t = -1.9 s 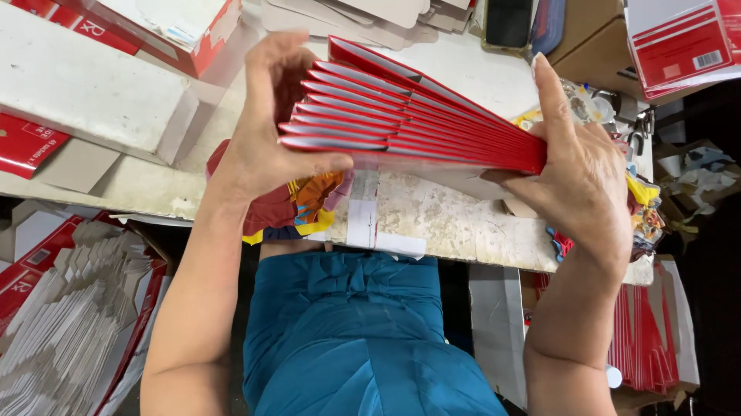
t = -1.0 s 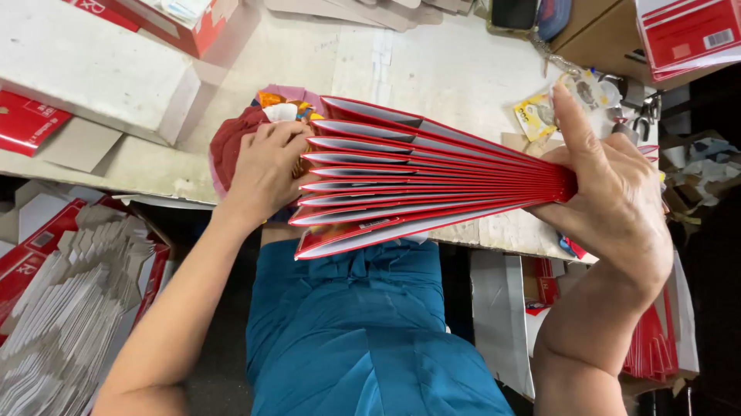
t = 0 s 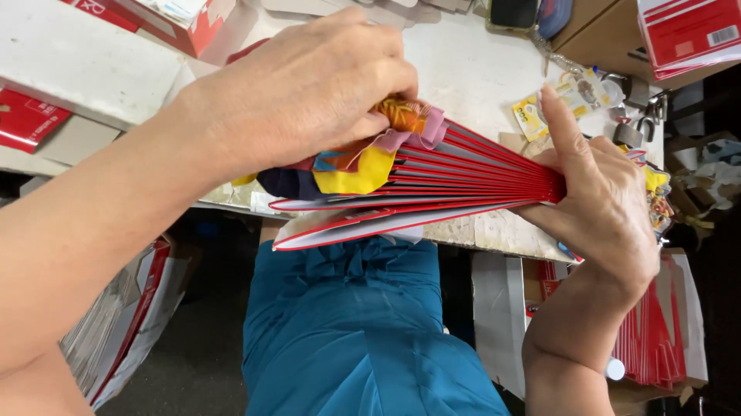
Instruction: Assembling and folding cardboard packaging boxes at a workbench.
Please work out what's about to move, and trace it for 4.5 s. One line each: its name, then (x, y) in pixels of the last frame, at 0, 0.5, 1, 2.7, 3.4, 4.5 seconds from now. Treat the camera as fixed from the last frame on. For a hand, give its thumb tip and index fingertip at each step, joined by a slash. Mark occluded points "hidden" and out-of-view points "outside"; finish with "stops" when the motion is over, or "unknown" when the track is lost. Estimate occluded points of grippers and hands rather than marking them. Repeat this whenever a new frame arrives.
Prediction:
stack of folded red cartons: (440, 179) (426, 162) (423, 150) (378, 192) (389, 278) (459, 133)
multicolored round rag: (342, 144) (302, 141) (245, 87) (240, 92) stops
red and white carton blank: hidden hidden hidden hidden (381, 160) (388, 212)
left hand: (385, 117)/(394, 97) (335, 82)/(339, 81) (292, 140)/(301, 113) (397, 170)/(368, 113) (303, 122)/(299, 82) (285, 150)/(300, 111)
right hand: (501, 194)/(551, 89) (505, 196)/(544, 90) (503, 186)/(567, 79) unknown

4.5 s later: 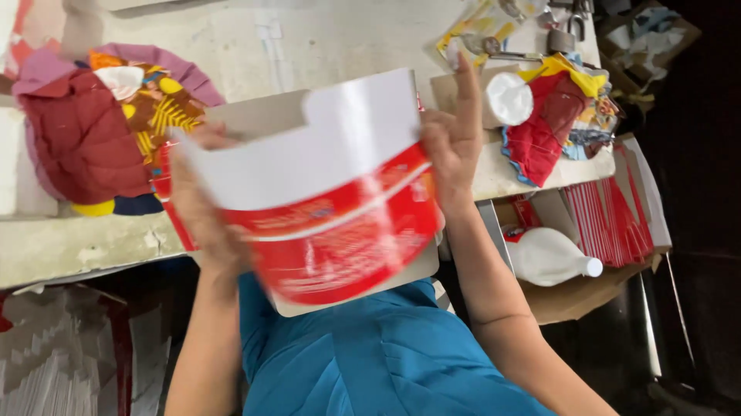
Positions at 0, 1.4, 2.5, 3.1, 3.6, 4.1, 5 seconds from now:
red and white carton blank: (330, 208) (328, 182) (328, 181) (315, 190) (323, 193) (329, 216) (346, 219)
left hand: (191, 182)/(197, 130) (291, 207)/(219, 157) (285, 201)/(205, 174) (279, 201)/(219, 191) (287, 156)/(289, 88) (322, 182)/(305, 172) (355, 204)/(342, 201)
right hand: (422, 129)/(460, 62) (558, 121)/(543, 106) (455, 106)/(427, 90) (260, 158)/(203, 145) (413, 139)/(471, 86) (368, 214)/(348, 116) (408, 120)/(407, 39)

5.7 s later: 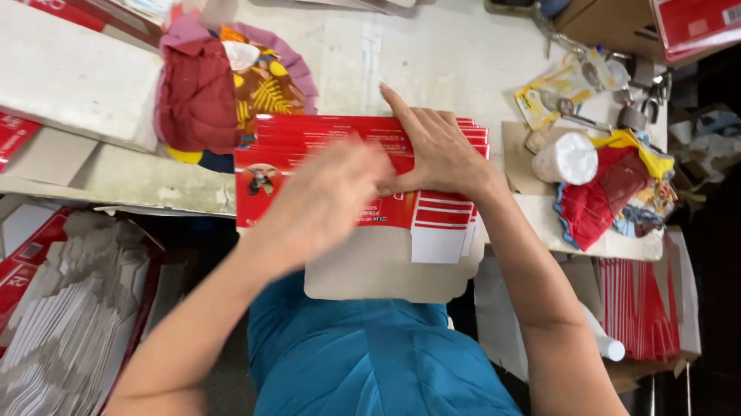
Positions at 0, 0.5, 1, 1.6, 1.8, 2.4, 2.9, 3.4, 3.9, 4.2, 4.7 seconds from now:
stack of folded red cartons: (365, 168) (355, 168) (351, 194) (395, 123) (379, 84) (330, 127) (317, 128) (337, 139) (381, 134) (404, 129) (402, 131)
multicolored round rag: (232, 90) (232, 90) (232, 90) (232, 90) (232, 90) (232, 90) (232, 90) (232, 90) (232, 90) (232, 90) (204, 94)
red and white carton blank: (370, 208) (347, 195) (346, 210) hidden hidden hidden hidden hidden hidden hidden hidden
right hand: (380, 196)/(388, 86) (377, 180)/(380, 73) (382, 200)/(360, 106) (433, 169)/outside (400, 139)/outside (406, 100)/(416, 5) (450, 157)/outside (449, 139)/(481, 6) (497, 174)/(547, 36) (506, 175)/(542, 27) (504, 179)/(533, 44)

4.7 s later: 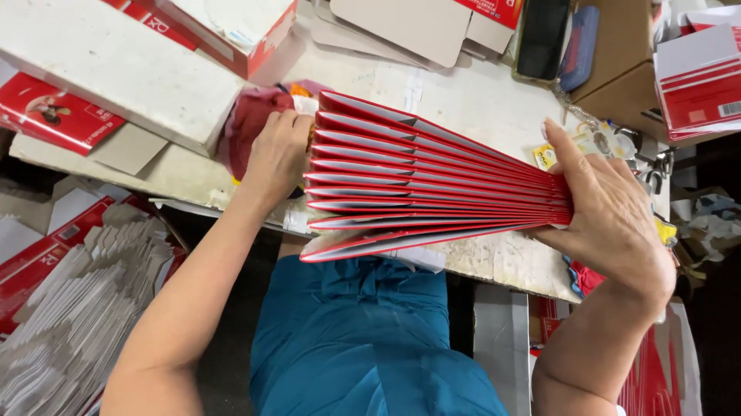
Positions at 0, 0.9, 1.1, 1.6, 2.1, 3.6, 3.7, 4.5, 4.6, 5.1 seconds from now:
stack of folded red cartons: (434, 179) (448, 202) (438, 200) (422, 181) (429, 171) (230, 70) (124, 88) (12, 109) (3, 121) (0, 130)
multicolored round rag: (266, 125) (343, 130) (334, 144) (270, 149) (290, 181) (319, 194) stops
red-sided box with white top: (237, 25) (237, 25) (237, 25) (237, 25) (237, 25) hidden hidden (235, 16) (246, 18) (406, 115)
left hand: (307, 140)/(311, 118) (394, 173)/(404, 130) (372, 163)/(380, 139) (302, 87)/(299, 64) (312, 170)/(304, 152) (255, 137)/(250, 116) (154, 128)/(157, 110) outside/(17, 162) outside/(8, 168) outside
right hand: (521, 234)/(556, 124) (513, 227)/(543, 130) (509, 229)/(542, 131) (515, 228)/(548, 123) (506, 228)/(547, 124) (265, 50)/outside (161, 56)/outside (213, 18)/outside (244, 22)/outside (407, 146)/(442, 47)

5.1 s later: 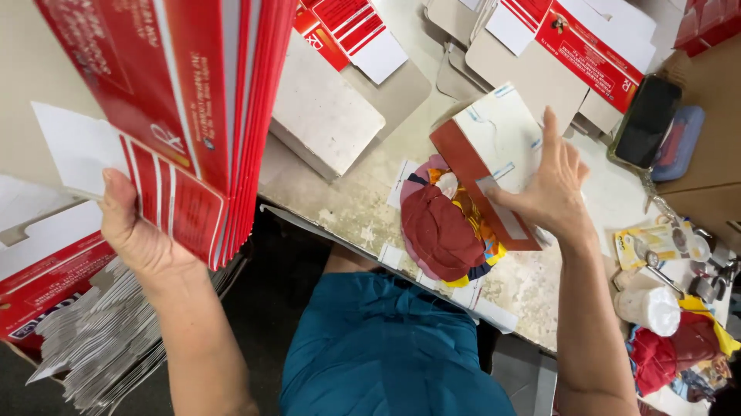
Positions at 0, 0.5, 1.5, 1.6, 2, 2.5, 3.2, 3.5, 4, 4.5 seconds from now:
stack of folded red cartons: (168, 104) (210, 80) (266, 78) (265, 78) (267, 75) (255, 88) (218, 137) (221, 134) (216, 128) (216, 128)
multicolored round rag: (449, 225) (449, 225) (449, 225) (449, 225) (449, 225) (449, 225) (449, 225) (449, 225) (449, 225) (441, 205)
red-sided box with white top: (498, 162) (502, 154) (502, 154) (502, 154) (483, 149) (500, 155) (234, 67) stops
long white box: (322, 110) (316, 133) (332, 18) (331, 17) (348, 26) stops
left hand: (114, 173)/(140, 133) (128, 95)/(165, 75) (188, 88)/(198, 79) (186, 87)/(197, 78) (196, 93)/(113, 66) (184, 96)/(126, 69) (127, 118)/(78, 100) (133, 107)/(92, 87) (300, 209)/(278, 185) (449, 245)/(444, 196)
right hand: (491, 190)/(551, 107) (270, 120)/(277, 22) (308, 20)/outside (305, 18)/outside (461, 168)/(519, 71) (497, 158)/(553, 69) (181, 97)/outside (248, 73)/outside (518, 143)/(548, 119) (517, 142)/(542, 117)

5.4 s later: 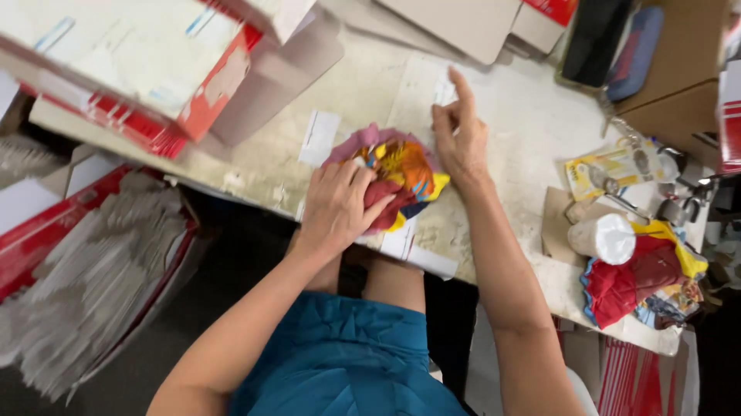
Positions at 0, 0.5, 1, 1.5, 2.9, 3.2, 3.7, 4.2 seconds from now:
multicolored round rag: (384, 176) (365, 155) (319, 136) (302, 119) (258, 131) stops
red and white carton blank: (475, 17) (475, 17) (475, 17) outside (418, 201) (435, 205) (413, 221) (442, 232)
left hand: (389, 199)/(371, 181) (364, 175)/(371, 143) (318, 156)/(321, 124) (305, 149)/(319, 115) (373, 118)/(365, 113) (371, 130)/(390, 132) (357, 167)/(366, 146) (391, 201)/(382, 128)
right hand: (439, 111)/(458, 73) (443, 103)/(469, 61) (446, 36)/outside (480, 8)/outside (535, 219)/(577, 190) (540, 224)/(571, 187) (486, 220)/(532, 187) (527, 244)/(596, 207)

